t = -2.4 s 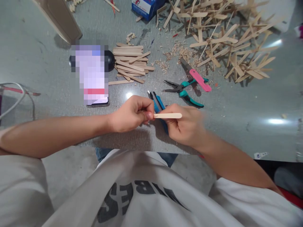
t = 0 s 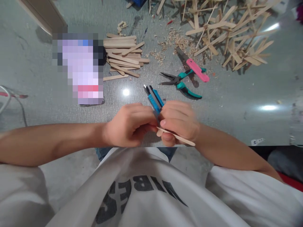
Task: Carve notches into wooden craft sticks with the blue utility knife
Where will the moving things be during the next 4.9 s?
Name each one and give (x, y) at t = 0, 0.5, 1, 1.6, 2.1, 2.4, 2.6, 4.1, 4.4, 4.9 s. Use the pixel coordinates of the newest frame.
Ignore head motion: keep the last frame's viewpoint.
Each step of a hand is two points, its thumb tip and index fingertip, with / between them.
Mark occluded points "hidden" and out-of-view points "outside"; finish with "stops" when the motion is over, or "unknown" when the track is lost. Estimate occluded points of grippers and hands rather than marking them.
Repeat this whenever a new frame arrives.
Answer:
slotted wooden craft stick: (174, 135) (160, 89) (159, 89) (161, 97) (153, 97) (157, 88) (162, 92) (150, 90) (148, 89) (151, 93)
plain wooden craft stick: (161, 132) (162, 100) (167, 100) (172, 108) (170, 105) (166, 98) (166, 100) (166, 85) (166, 87) (169, 87)
left hand: (152, 123)/(153, 133) (162, 100)/(151, 106) (152, 104)/(164, 87) (152, 110)/(177, 97) (149, 106)/(159, 95) (154, 103)/(160, 89) (158, 111)/(158, 99) (159, 107)/(147, 91) (157, 106)/(146, 90) (152, 111)/(151, 94)
right hand: (165, 138)/(160, 130) (162, 103)/(158, 106) (166, 103)/(163, 114) (165, 110)/(169, 124) (163, 105)/(167, 119) (162, 101)/(161, 111) (162, 102)/(155, 104) (164, 88)/(160, 85) (166, 88)/(165, 90) (155, 105)/(148, 106)

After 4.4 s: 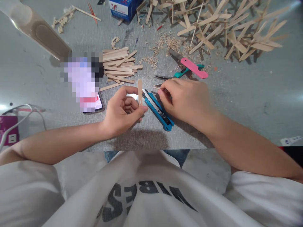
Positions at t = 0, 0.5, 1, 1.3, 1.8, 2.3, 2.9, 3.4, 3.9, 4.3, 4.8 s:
slotted wooden craft stick: (140, 95) (145, 98) (150, 99) (142, 102) (139, 99) (146, 100) (156, 111) (155, 109) (147, 84) (147, 80) (146, 78)
blue utility knife: (158, 111) (158, 111) (158, 111) (158, 111) (158, 111) (156, 104) (171, 103) (171, 103) (172, 89) (162, 97) (158, 99)
left hand: (150, 109)/(138, 96) (147, 114)/(144, 99) (157, 120)/(151, 96) (159, 123)/(148, 99) (154, 115)/(146, 96) (150, 115)/(145, 86) (152, 127)/(138, 115) (145, 116)/(150, 116) (149, 95)/(142, 101) (146, 96)/(141, 98) (144, 97)/(142, 97)
right hand: (160, 91)/(162, 92) (148, 108)/(144, 109) (150, 109)/(150, 112) (149, 110)/(149, 112) (151, 100)/(155, 103) (152, 109)/(159, 102) (160, 101)/(184, 86) (159, 97)/(178, 87) (157, 93)/(161, 78) (151, 104)/(152, 93) (152, 104)/(149, 97)

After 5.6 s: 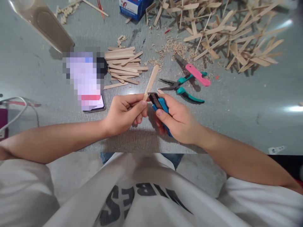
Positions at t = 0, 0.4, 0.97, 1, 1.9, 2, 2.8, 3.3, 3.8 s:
slotted wooden craft stick: (151, 84) (153, 84) (155, 86) (155, 86) (162, 99) (162, 99) (146, 84) (157, 103) (155, 101)
blue utility knife: (161, 110) (164, 109) (173, 101) (174, 100) (160, 107) (156, 108) (160, 111) stops
teal-handled needle-nose pliers: (178, 85) (178, 85) (178, 85) (178, 85) (178, 85) (178, 85) (187, 75) (173, 101) (170, 97)
left hand: (157, 100)/(145, 115) (159, 101)/(146, 116) (154, 104)/(154, 106) (154, 104)/(155, 106) (142, 100)/(155, 94) (142, 100)/(155, 95) (134, 88)/(135, 85) (145, 98)/(141, 99) (146, 95)/(139, 98)
right hand: (153, 110)/(145, 102) (155, 109)/(147, 103) (165, 98)/(160, 90) (164, 98)/(162, 89) (155, 109)/(148, 95) (151, 112)/(146, 100) (177, 86)/(174, 79) (165, 109)/(160, 98) (163, 108)/(161, 93)

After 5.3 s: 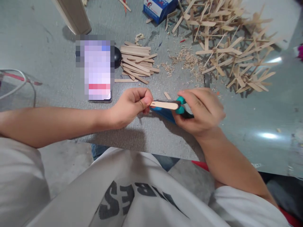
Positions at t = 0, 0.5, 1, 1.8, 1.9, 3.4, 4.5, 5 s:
slotted wooden craft stick: (163, 105) (167, 105) (169, 110) (166, 100) (169, 103) (167, 113) (171, 131) (168, 130)
teal-handled needle-nose pliers: (179, 105) (180, 106) (180, 103) (183, 98) (198, 90) (182, 106) (179, 120) (178, 124)
left hand: (164, 98)/(146, 106) (168, 101)/(147, 108) (170, 103)/(148, 108) (165, 95)/(143, 104) (168, 94)/(145, 105) (169, 104)/(147, 106) (172, 119)/(152, 118) (164, 114)/(155, 119)
right hand: (174, 104)/(173, 94) (177, 104)/(175, 102) (177, 101)/(173, 92) (175, 99)/(176, 88) (184, 95)/(185, 82) (176, 107)/(176, 85) (168, 121)/(167, 110) (169, 127)/(164, 121)

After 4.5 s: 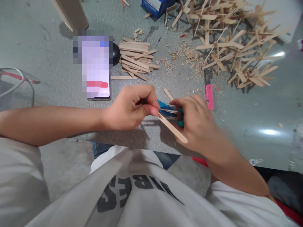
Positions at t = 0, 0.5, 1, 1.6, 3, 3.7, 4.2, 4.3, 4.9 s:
slotted wooden craft stick: (171, 127) (169, 127) (168, 121) (165, 122) (175, 114) (177, 102) (158, 153) (159, 155) (173, 110)
teal-handled needle-nose pliers: (179, 116) (178, 120) (180, 118) (177, 116) (181, 110) (193, 84) (188, 86) (188, 86) (182, 89)
left hand: (172, 114)/(152, 114) (164, 110)/(155, 115) (160, 105)/(155, 110) (164, 107)/(154, 110) (174, 126)/(159, 135) (157, 109)/(153, 116) (155, 127)/(161, 128) (156, 127)/(162, 130) (153, 116)/(143, 122)
right hand: (168, 118)/(167, 107) (169, 124)/(164, 118) (174, 123)/(169, 120) (174, 121)/(171, 120) (171, 110)/(167, 108) (180, 87)/(187, 79) (177, 89)/(183, 79) (177, 89)/(182, 79) (172, 94)/(179, 83)

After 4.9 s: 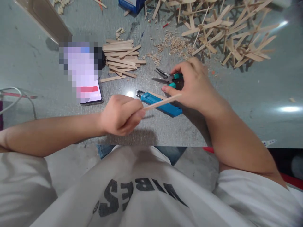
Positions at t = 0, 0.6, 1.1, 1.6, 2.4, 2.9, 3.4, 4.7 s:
slotted wooden craft stick: (160, 103) (154, 84) (155, 83) (155, 85) (170, 99) (166, 117) (160, 125) (160, 106)
plain wooden craft stick: (160, 97) (161, 96) (160, 100) (159, 100) (158, 105) hidden hidden (165, 82)
left hand: (142, 112)/(134, 120) (143, 94)/(141, 107) (144, 94)/(146, 102) (144, 99)/(146, 105) (144, 107)/(154, 103) (158, 113)/(149, 117) (161, 116)/(139, 121) (151, 113)/(148, 120)
right hand: (164, 87)/(169, 75) (162, 98)/(165, 102) (155, 108)/(166, 108) (156, 106)/(165, 109) (158, 106)/(160, 107) (155, 114)/(153, 111) (157, 124)/(152, 123) (166, 83)/(168, 90)

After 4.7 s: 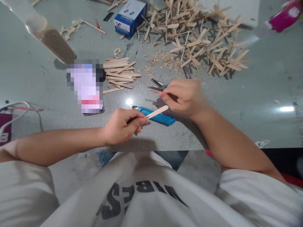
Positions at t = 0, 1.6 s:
slotted wooden craft stick: (155, 113) (140, 89)
plain wooden craft stick: (159, 92) (152, 102)
teal-handled needle-nose pliers: (166, 86) (164, 98)
left hand: (147, 120)/(146, 127) (137, 105)/(141, 104)
right hand: (160, 93)/(162, 98) (158, 100)/(158, 93)

